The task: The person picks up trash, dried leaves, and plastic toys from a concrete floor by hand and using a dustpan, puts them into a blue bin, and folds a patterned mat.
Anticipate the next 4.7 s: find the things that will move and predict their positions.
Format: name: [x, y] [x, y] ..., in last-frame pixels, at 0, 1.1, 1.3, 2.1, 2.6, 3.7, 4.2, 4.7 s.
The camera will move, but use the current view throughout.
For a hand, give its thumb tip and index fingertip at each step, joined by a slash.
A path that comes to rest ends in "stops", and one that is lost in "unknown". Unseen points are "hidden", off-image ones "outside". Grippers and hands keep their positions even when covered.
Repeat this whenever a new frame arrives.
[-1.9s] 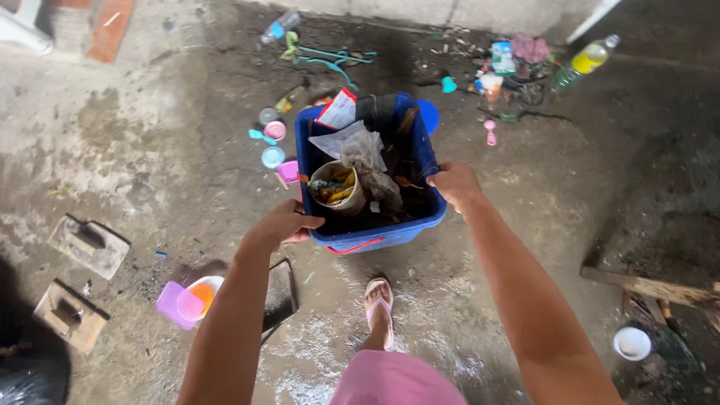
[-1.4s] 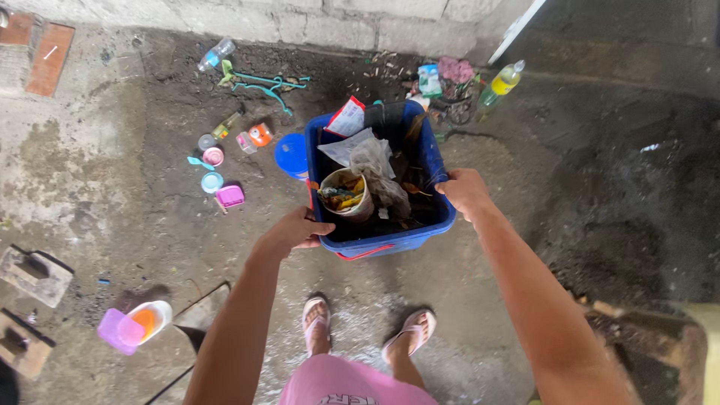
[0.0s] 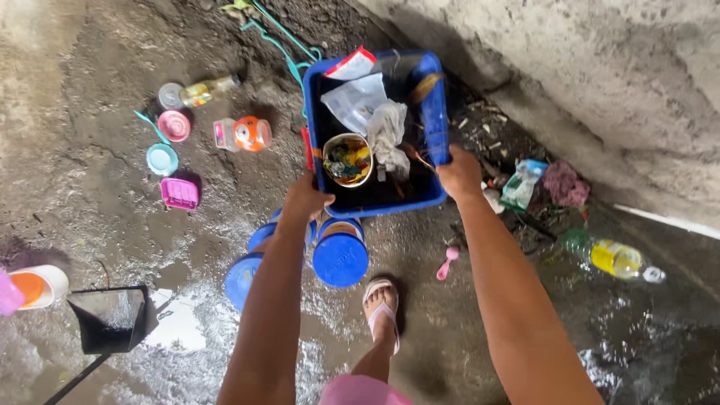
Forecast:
blue plastic bin: [376, 132] [364, 157] stops
green and blue detergent pouch: [523, 183] [523, 183] [523, 183] [523, 183] [523, 183] [531, 178] [445, 184] [335, 191]
crumpled pink plastic bag: [565, 183] [565, 183] [565, 183] [565, 183] [563, 172] hidden hidden [393, 152]
left hand: [330, 199]/[316, 182] [477, 216]/[485, 185] [474, 208]/[485, 178] [498, 205]/[510, 183] [491, 203]/[500, 184] [476, 206]/[483, 187] [418, 247]/[427, 238] [414, 257]/[420, 247]
right hand: [439, 167]/[441, 159] [533, 199]/[533, 190] [524, 199]/[531, 181] [566, 189]/[577, 178] [552, 193]/[558, 187] [533, 189]/[544, 178] unknown

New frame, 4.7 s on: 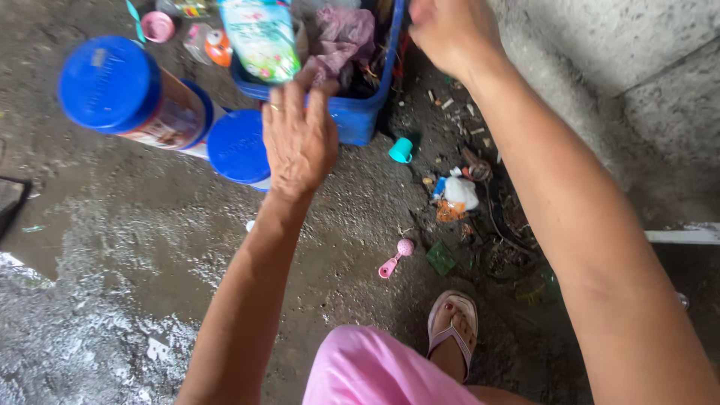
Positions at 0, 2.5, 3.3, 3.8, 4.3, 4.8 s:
teal toy cup: [402, 150] [402, 150] [402, 150] [402, 145] [396, 161] [306, 199]
short blue tube: [439, 188] [439, 188] [446, 190] [463, 182] [451, 179] [440, 175]
left hand: [322, 111]/[330, 85] [369, 125]/[376, 114] [412, 173]/[420, 163] [399, 159]/[406, 135] [388, 170]/[392, 140] [401, 224]/[409, 199]
right hand: [421, 25]/[420, 17] [420, 94]/[424, 81] [455, 191]/[457, 183] [465, 188]/[472, 174] [462, 177]/[445, 161] [451, 181]/[448, 166]

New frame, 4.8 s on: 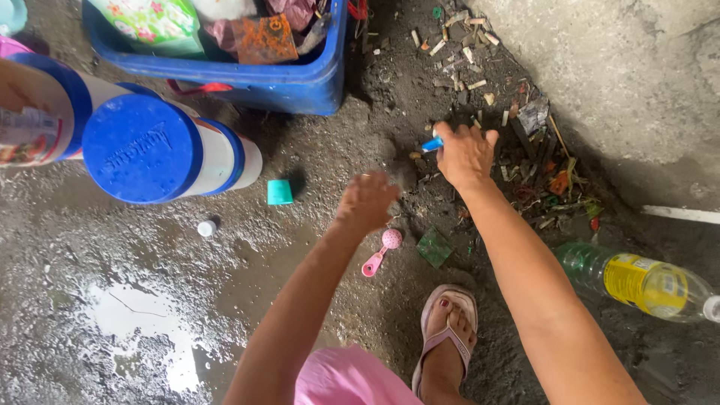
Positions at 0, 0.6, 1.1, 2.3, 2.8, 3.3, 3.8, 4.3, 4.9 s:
short blue tube: [432, 145] [418, 149] [401, 133] [395, 132] [395, 58] [269, 42] stops
short orange tube: hidden [431, 150] hidden [275, 22] stops
pink toy rattle: [382, 252] [382, 252] [355, 251] [347, 223] [330, 219] stops
small dark debris piece: hidden hidden hidden hidden hidden hidden hidden [570, 175] [483, 204]
left hand: [386, 213]/[394, 180] [379, 221]/[388, 207] [359, 230]/[379, 198] [332, 210]/[332, 201] [335, 175]/[341, 159] [397, 170]/[408, 154] [434, 172]/[455, 159] [431, 182]/[455, 168] [440, 197]/[460, 183]
right hand: [446, 153]/[440, 133] [425, 157]/[431, 133] [412, 150]/[423, 132] [407, 148]/[407, 132] [388, 80]/[401, 70] [509, 127]/[517, 116] [524, 171]/[556, 173] [561, 179]/[565, 172] [495, 219]/[497, 209]

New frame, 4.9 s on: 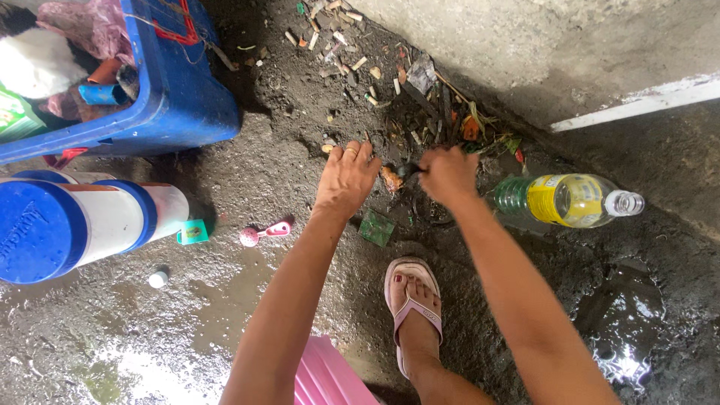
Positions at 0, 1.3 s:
small dark debris piece: [409, 171] [429, 200]
left hand: [356, 179]/[372, 160] [375, 188]/[385, 177]
right hand: [424, 181]/[424, 171] [433, 211]/[429, 191]

